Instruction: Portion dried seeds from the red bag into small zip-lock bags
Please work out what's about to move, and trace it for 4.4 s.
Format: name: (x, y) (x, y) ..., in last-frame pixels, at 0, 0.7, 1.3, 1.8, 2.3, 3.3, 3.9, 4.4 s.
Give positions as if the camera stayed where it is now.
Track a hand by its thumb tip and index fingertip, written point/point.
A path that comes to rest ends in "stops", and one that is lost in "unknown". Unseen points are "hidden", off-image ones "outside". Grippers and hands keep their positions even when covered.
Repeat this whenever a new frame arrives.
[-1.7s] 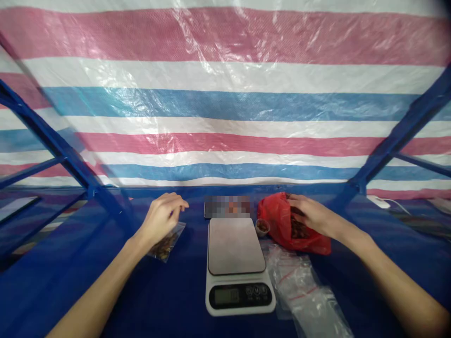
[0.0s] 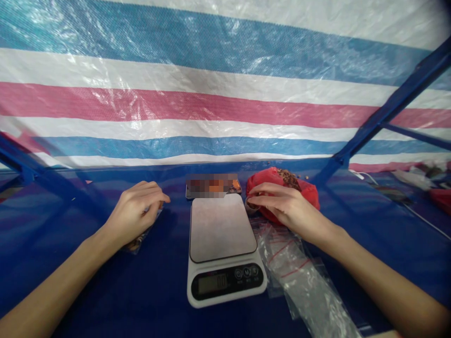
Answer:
right hand: (264, 200)/(246, 207) (253, 204)/(240, 202) (283, 190)/(276, 188) (285, 184)/(277, 190) (290, 173)/(286, 174) (286, 176)/(281, 179) (254, 201)/(250, 205) (253, 203)/(248, 203)

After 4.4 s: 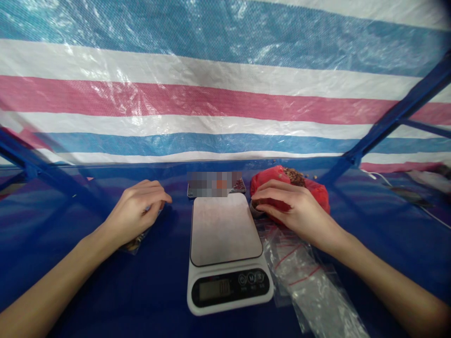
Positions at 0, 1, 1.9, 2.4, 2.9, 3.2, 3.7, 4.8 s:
right hand: (258, 204)/(252, 203) (277, 180)/(277, 181) (256, 209)/(259, 209) (315, 154)/(311, 151) (275, 159)/(270, 163) (285, 165)/(286, 167) (316, 168)/(316, 167) (305, 169)/(301, 168)

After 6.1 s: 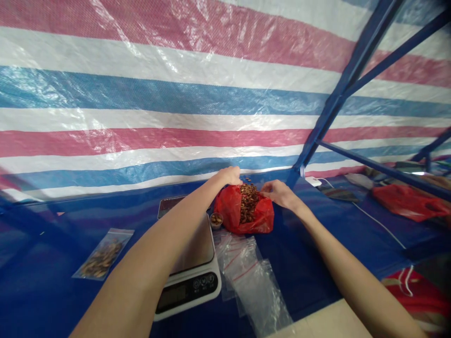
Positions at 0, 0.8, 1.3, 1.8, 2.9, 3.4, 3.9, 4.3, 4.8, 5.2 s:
left hand: (244, 184)/(239, 181) (233, 178)/(236, 183) (230, 180)/(234, 184) (231, 192)/(234, 197) (231, 204)/(230, 208) (235, 214)/(232, 215) (184, 224)/(191, 227) (135, 213)/(143, 215) (124, 210)/(132, 213) (119, 209)/(127, 213)
right hand: (261, 193)/(262, 196) (263, 193)/(264, 196) (255, 202)/(258, 206) (250, 183)/(242, 175) (257, 195)/(247, 189) (250, 190)/(250, 187) (257, 188)/(255, 188) (239, 191)/(246, 200) (261, 179)/(255, 178) (249, 196)/(252, 199)

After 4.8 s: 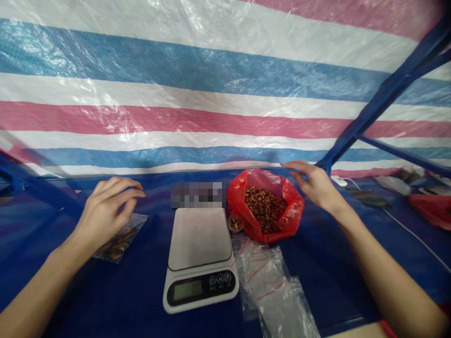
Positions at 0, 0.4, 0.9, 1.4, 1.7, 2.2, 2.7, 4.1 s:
left hand: (136, 196)/(145, 199) (131, 194)/(140, 199) (145, 211)/(142, 206) (149, 205)/(148, 208) (148, 203)/(149, 205) (147, 203)/(150, 204) (144, 202)/(147, 203) (145, 202)/(148, 199)
right hand: (286, 174)/(277, 173) (270, 192)/(271, 195) (272, 195)/(265, 192) (263, 201)/(254, 205) (261, 197)/(256, 202) (237, 208)/(234, 214) (238, 227)/(227, 231) (236, 223)/(228, 225)

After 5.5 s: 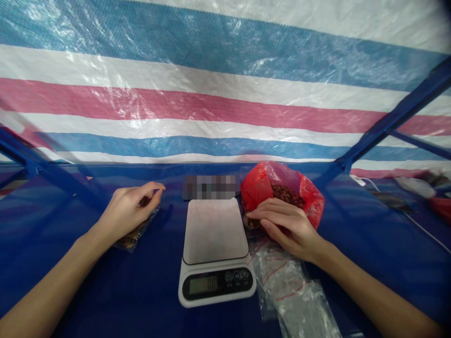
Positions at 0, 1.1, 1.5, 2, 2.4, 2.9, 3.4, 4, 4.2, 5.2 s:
small clear plastic cup: (251, 222) (251, 222) (251, 222) (251, 222) (251, 222) (251, 222) (252, 220) (247, 208) (252, 217) (251, 223)
right hand: (262, 221)/(248, 220) (278, 186)/(272, 187) (262, 212)/(252, 214) (252, 220)/(242, 216) (257, 217)/(245, 212) (250, 213)/(247, 214) (250, 228)/(241, 205) (246, 214)/(238, 189) (249, 225)/(240, 203) (258, 292)/(244, 274)

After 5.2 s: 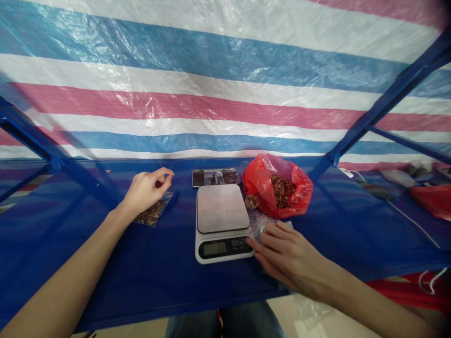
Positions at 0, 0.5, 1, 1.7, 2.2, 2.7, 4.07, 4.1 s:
small clear plastic cup: (252, 202) (252, 202) (254, 200) (230, 200) stops
empty clear zip-lock bag: (307, 302) (307, 302) (307, 302) (307, 302) (307, 302) (307, 302) (303, 294) (299, 297)
right hand: (258, 251)/(246, 241) (264, 211)/(253, 201) (255, 205)/(248, 176) (260, 204)/(254, 190) (277, 229)/(276, 236) (261, 215)/(264, 222) (306, 283)/(290, 266) (303, 291)/(284, 264)

